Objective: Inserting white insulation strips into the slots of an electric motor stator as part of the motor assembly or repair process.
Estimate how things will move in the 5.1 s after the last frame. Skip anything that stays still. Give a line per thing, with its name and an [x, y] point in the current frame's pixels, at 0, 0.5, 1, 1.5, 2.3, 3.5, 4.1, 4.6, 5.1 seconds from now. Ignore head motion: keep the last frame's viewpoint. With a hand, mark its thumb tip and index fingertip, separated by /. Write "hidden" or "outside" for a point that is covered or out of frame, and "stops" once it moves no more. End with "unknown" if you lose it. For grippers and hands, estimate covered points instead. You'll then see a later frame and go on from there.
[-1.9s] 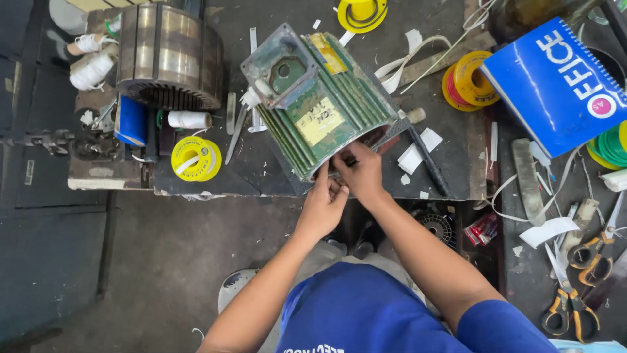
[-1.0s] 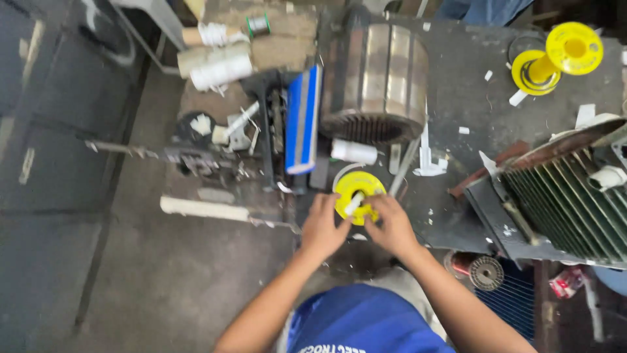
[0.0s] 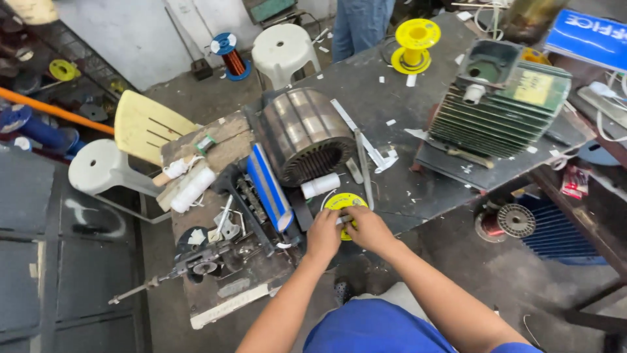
white insulation strip: hidden hidden hidden hidden hidden hidden hidden [534, 129] [621, 134]
left hand: [340, 223]/[340, 211] [355, 215]/[357, 208] [449, 213]/[447, 202] [504, 186]/[503, 178] [495, 185]/[469, 171] [596, 84]/[556, 65] [616, 163]/[617, 152] [554, 149]/[542, 136] [619, 127]/[617, 116]
right hand: [347, 224]/[343, 214] [372, 217]/[367, 218] [433, 211]/[441, 222] [531, 217]/[525, 212] [548, 193]/[543, 191] outside [538, 145]/[534, 132] [540, 132]/[537, 131] [625, 129]/[623, 117]

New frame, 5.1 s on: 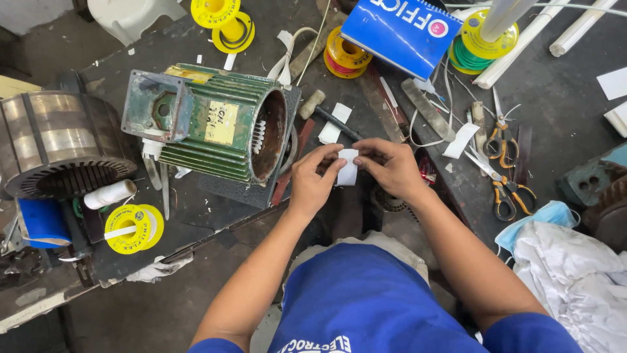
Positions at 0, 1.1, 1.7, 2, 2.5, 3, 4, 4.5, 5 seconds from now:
green finned motor stator housing: [214, 124] [214, 124] [214, 124] [214, 124] [214, 124] [214, 124] [214, 124] [214, 124] [231, 97]
white insulation strip: [347, 167] [350, 172] [360, 185] [360, 190] [361, 196] [355, 188] [354, 179] [343, 166] [289, 117]
left hand: [344, 159]/[341, 147] [326, 161]/[326, 161] [358, 181]/[357, 166] [362, 186]/[362, 173] [356, 187]/[352, 188] [339, 184]/[342, 183] [340, 184]/[341, 186] [257, 159]/[249, 140] [209, 50]/[208, 28]
right hand: [355, 159]/[354, 146] [369, 190]/[367, 182] [370, 181]/[368, 168] [369, 183]/[369, 176] [362, 187]/[362, 187] [346, 189]/[344, 179] [342, 187]/[338, 181] [333, 169]/[333, 165] [284, 118]/[281, 114]

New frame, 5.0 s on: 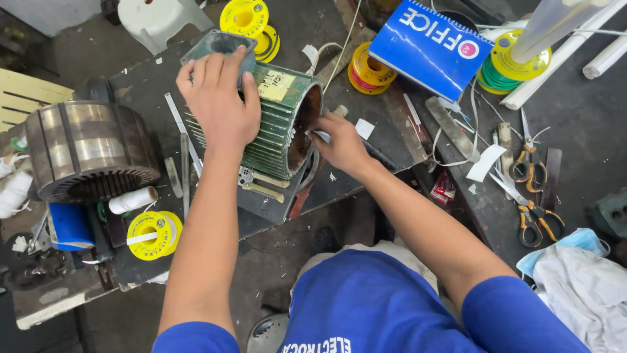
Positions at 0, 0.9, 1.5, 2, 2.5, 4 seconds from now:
left hand: [247, 72]/[247, 50] [245, 84]/[241, 56] [243, 87]/[242, 57] stops
right hand: [311, 134]/[308, 130] [297, 138]/[293, 123] [298, 138]/[294, 127] [303, 145]/[305, 131] [320, 136]/[323, 138] [302, 140]/[307, 136]

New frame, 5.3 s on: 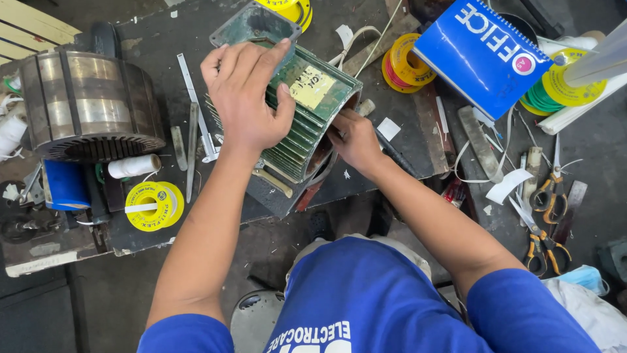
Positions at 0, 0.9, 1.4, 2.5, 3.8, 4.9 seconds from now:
green finned motor stator housing: [294, 106] [297, 106] [295, 106] [257, 128] [272, 137] [273, 131]
left hand: [281, 81]/[289, 47] [283, 80]/[293, 47] [283, 80]/[291, 45] [254, 141]/[226, 105] [247, 144]/[254, 140] [375, 223]/[378, 207]
right hand: [332, 132]/[326, 127] [334, 133]/[346, 137] [332, 129]/[338, 135] [305, 102]/[317, 64] [301, 84]/[306, 90] [380, 161]/[378, 158]

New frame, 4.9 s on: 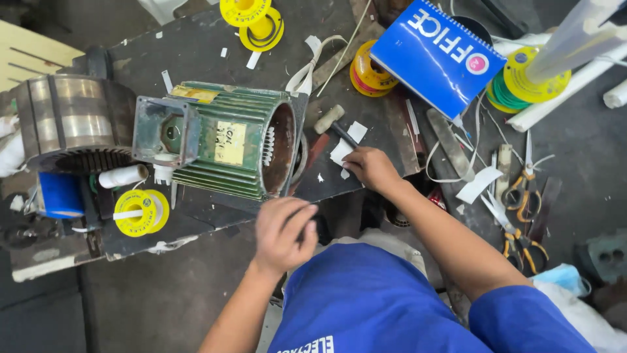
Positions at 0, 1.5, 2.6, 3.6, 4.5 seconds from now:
white insulation strip: [343, 153] [353, 175] [364, 185] [364, 194] [364, 213]
left hand: [314, 222]/[316, 207] [326, 184]/[326, 182] [363, 179]/[365, 174] [347, 187]/[349, 188] [355, 215]/[350, 217]
right hand: [346, 164]/[344, 161] [373, 175]/[376, 171] [372, 181]/[367, 176] [352, 199]/[349, 180] [352, 220]/[349, 207]

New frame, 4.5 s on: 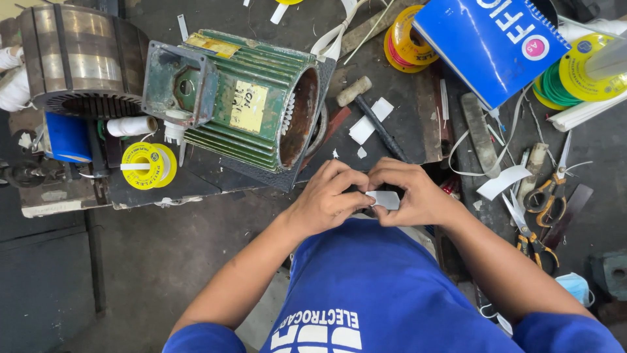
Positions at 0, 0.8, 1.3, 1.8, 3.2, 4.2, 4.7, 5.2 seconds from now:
white insulation strip: [383, 200] [361, 184] hidden hidden [287, 149] [278, 146] [274, 144] [268, 144]
dark square turntable plate: [266, 176] [266, 176] [266, 176] [317, 71] [325, 82] stops
left hand: [372, 202]/[367, 202] [195, 41]/[201, 43] [189, 52]/[191, 61] [199, 41]/[201, 50] [201, 36]/[206, 44] [204, 33]/[211, 34] [271, 194]/[275, 188] [273, 186]/[263, 163]
right hand: [369, 206]/[367, 192] [360, 185]/[359, 179] [293, 137]/[287, 138] [276, 138]/[271, 130] [303, 160]/[309, 160] [286, 156]/[289, 148] [280, 156]/[281, 155] [270, 152]/[269, 152]

